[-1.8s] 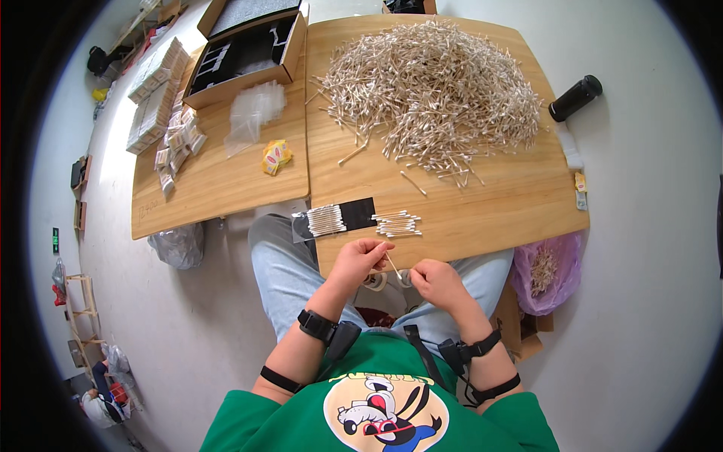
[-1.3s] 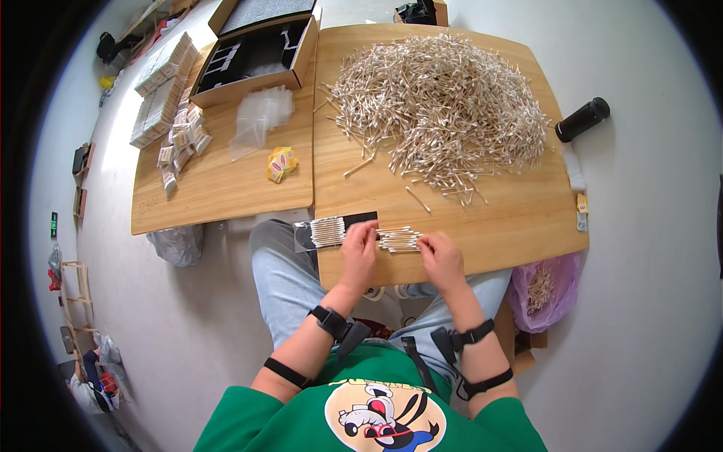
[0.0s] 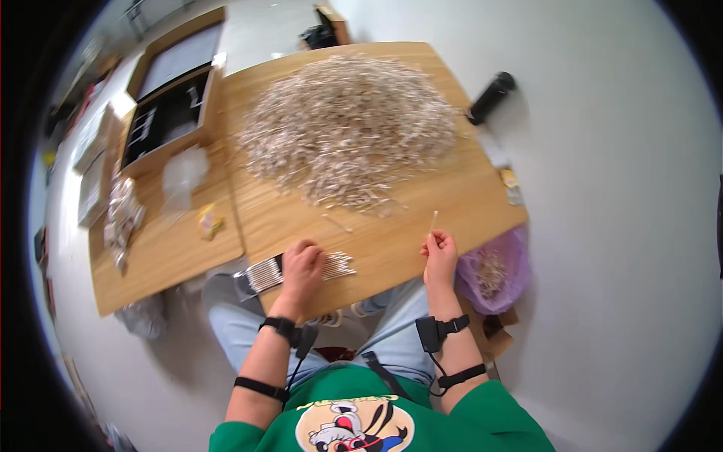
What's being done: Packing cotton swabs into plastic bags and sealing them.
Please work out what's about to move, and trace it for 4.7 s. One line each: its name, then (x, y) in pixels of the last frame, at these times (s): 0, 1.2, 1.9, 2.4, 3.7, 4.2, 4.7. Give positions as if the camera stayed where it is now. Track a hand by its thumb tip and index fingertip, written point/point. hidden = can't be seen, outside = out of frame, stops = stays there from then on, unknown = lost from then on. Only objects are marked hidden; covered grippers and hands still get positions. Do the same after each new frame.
left hand: (323, 255)/(321, 253) (334, 270)/(323, 246) (340, 274)/(322, 247) stops
right hand: (428, 237)/(430, 235) (352, 267)/(355, 235) (341, 274)/(339, 240) (336, 270)/(336, 242) (361, 265)/(355, 265) (356, 266)/(348, 265) (357, 267)/(348, 261)

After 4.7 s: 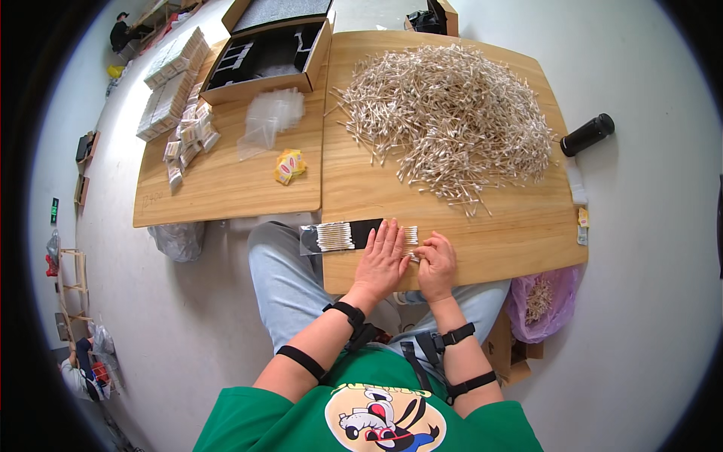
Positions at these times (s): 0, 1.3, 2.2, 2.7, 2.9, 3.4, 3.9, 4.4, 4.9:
small yellow paper label: hidden hidden hidden hidden hidden hidden (299, 164) (291, 169) (315, 212)
right hand: (424, 255)/(417, 247) (422, 251)/(418, 236) (421, 239)/(412, 228) (412, 262)/(419, 233) (409, 257)/(414, 226) (413, 254)/(422, 224) (429, 248)/(437, 223) (436, 246)/(443, 227) (393, 242)/(394, 228)

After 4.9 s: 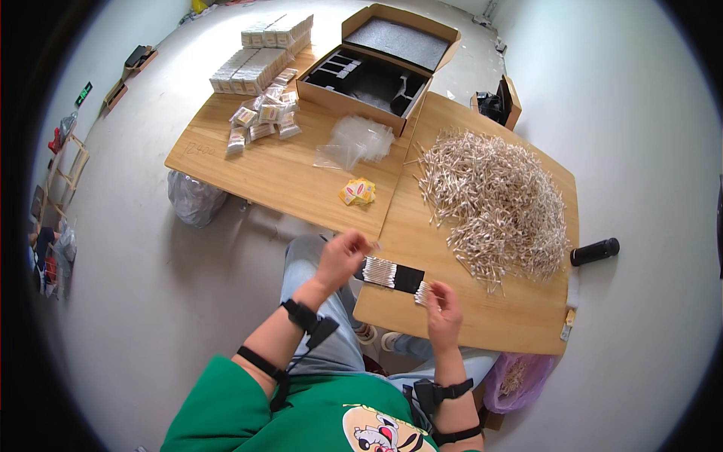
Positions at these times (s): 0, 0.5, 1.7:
small yellow paper label: (372, 245) (403, 282) (385, 275)
left hand: (373, 249)/(364, 247) (382, 290)/(382, 260) (381, 294)/(380, 263)
right hand: (429, 294)/(433, 284) (405, 282)/(407, 288) (387, 272)/(392, 279)

